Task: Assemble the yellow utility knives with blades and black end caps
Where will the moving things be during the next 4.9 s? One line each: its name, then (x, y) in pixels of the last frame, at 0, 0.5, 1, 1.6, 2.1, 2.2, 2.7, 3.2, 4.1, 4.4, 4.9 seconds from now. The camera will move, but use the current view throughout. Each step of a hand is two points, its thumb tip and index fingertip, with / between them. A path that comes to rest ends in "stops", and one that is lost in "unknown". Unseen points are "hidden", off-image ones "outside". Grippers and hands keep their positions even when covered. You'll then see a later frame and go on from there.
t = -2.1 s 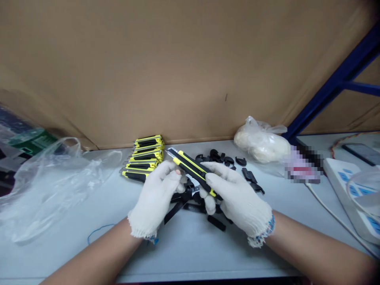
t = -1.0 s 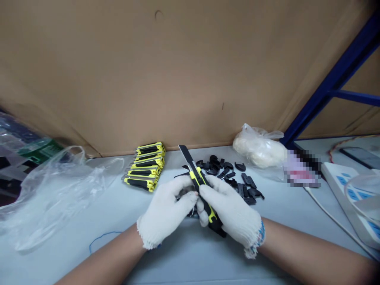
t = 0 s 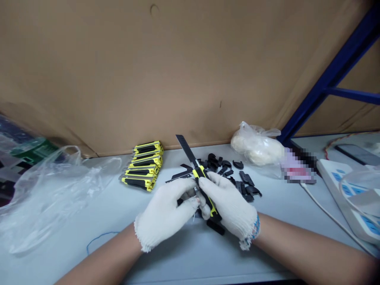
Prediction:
yellow and black utility knife: (204, 185) (217, 183) (215, 190) (219, 170) (228, 158) (231, 155) (226, 164) (216, 169) (213, 166) (214, 167) (214, 171)
left hand: (194, 200)/(200, 202) (190, 194)/(196, 190) (190, 195)/(197, 195) (189, 196)/(195, 197) (183, 191)/(191, 190) (182, 190)/(191, 188) (184, 193)/(194, 192) (185, 194)/(190, 197) stops
right hand: (197, 178)/(198, 187) (213, 160)/(205, 174) (205, 167)/(205, 180) (213, 159)/(214, 154) (222, 151)/(222, 150) (224, 153)/(227, 147) (224, 151)/(219, 151) (211, 168)/(211, 168) (209, 173)/(208, 169) (213, 163)/(211, 171) (210, 163)/(211, 173)

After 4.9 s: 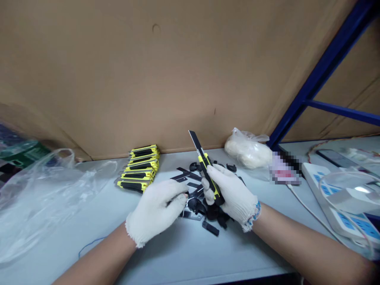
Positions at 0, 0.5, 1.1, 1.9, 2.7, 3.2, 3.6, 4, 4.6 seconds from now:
yellow and black utility knife: (210, 173) (213, 177) (212, 171) (214, 173) (215, 180) (211, 180) (215, 181) (217, 181) (216, 184)
right hand: (205, 166)/(206, 175) (211, 166)/(208, 179) (208, 163)/(206, 165) (221, 151)/(207, 165) (207, 164)/(207, 173) (201, 175)/(200, 177) (209, 181)/(207, 172) (216, 183)/(208, 172) (216, 195)/(207, 176)

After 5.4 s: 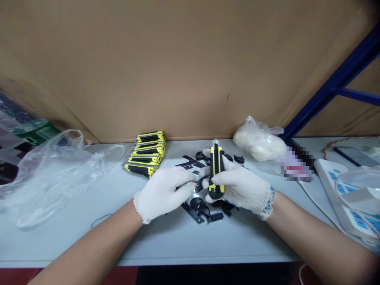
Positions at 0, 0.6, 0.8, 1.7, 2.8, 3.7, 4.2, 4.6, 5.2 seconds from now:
yellow and black utility knife: (217, 169) (211, 161) (218, 160) (208, 172) (224, 172) (226, 168) (225, 168) stops
left hand: (192, 185)/(194, 189) (190, 183)/(194, 186) (191, 181)/(193, 186) (194, 188)/(200, 185) (193, 186)/(196, 189) (193, 186)/(195, 186) (192, 187)/(192, 190) (192, 185)/(194, 187) (188, 176)/(192, 178)
right hand: (215, 185)/(207, 154) (211, 169)/(208, 158) (218, 156)/(215, 160) (204, 171)/(204, 170) (228, 146)/(215, 161) (228, 145)/(215, 148) (220, 156)/(213, 157) (219, 169)/(217, 159) (220, 166)/(216, 155)

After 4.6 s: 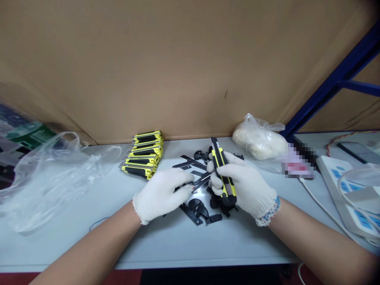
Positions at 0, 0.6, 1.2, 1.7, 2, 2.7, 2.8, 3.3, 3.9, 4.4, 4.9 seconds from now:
yellow and black utility knife: (223, 173) (222, 171) (227, 173) (222, 175) (220, 163) (215, 166) (213, 164) (218, 151) (218, 160) (218, 161) (223, 161)
left hand: (189, 187)/(192, 188) (185, 177)/(190, 179) (188, 176)/(193, 177) (184, 170)/(188, 171) (185, 178)/(187, 180) (183, 183)/(187, 185) (183, 183)/(189, 185) (181, 181)/(186, 184) (184, 182)/(190, 177) (188, 195)/(193, 188) (189, 194)/(187, 196)
right hand: (217, 170)/(214, 160) (218, 168)/(214, 156) (221, 167)/(215, 157) (221, 182)/(213, 163) (219, 162)/(218, 150) (214, 180)/(206, 161) (210, 174)/(205, 162) (217, 156)/(213, 153) (216, 153)/(217, 163) (214, 153)/(215, 159) (225, 143)/(215, 154)

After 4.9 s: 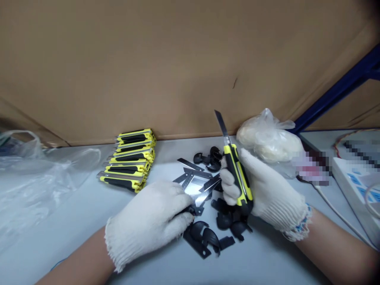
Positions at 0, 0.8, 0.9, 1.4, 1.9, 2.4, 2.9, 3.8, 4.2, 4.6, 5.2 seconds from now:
yellow and black utility knife: (237, 172) (236, 167) (236, 167) (245, 180) (233, 167) (235, 173) (232, 170) (225, 166) (223, 167) (222, 169) (221, 170)
left hand: (191, 214)/(189, 215) (186, 206)/(188, 210) (185, 204)/(186, 208) (186, 206)/(185, 210) (186, 205)/(188, 209) (185, 204)/(188, 208) (186, 205)/(189, 208) (186, 205)/(191, 206) (187, 208)/(190, 209) (186, 205)/(188, 208) (186, 205)/(190, 207)
right hand: (239, 148)/(226, 162) (247, 146)/(224, 160) (249, 143)/(228, 157) (243, 152)/(235, 179) (235, 156)/(225, 151) (232, 181)/(223, 161) (228, 185)/(219, 160) (224, 171)/(220, 179) (222, 173)/(223, 182) (227, 176)/(216, 171) (222, 177)/(218, 173)

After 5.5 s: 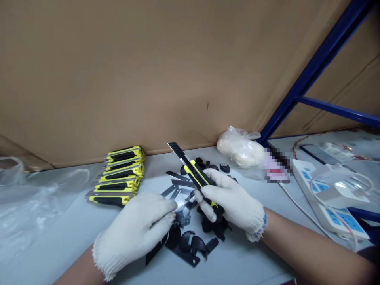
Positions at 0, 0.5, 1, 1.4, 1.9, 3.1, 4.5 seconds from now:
yellow and black utility knife: (199, 181) (203, 181) (200, 186) (212, 183) (211, 184) (217, 188) (223, 167)
left hand: (171, 213)/(175, 215) (172, 213)/(175, 214) (173, 215)/(176, 217) (173, 215)/(176, 215) (168, 212)/(159, 227) (171, 217)/(160, 231) (169, 209)/(157, 222)
right hand: (201, 191)/(201, 189) (202, 180)/(198, 179) (200, 187)/(197, 186) (208, 171)/(213, 185) (204, 173)/(204, 174) (213, 161)/(209, 184) (220, 177)/(218, 152)

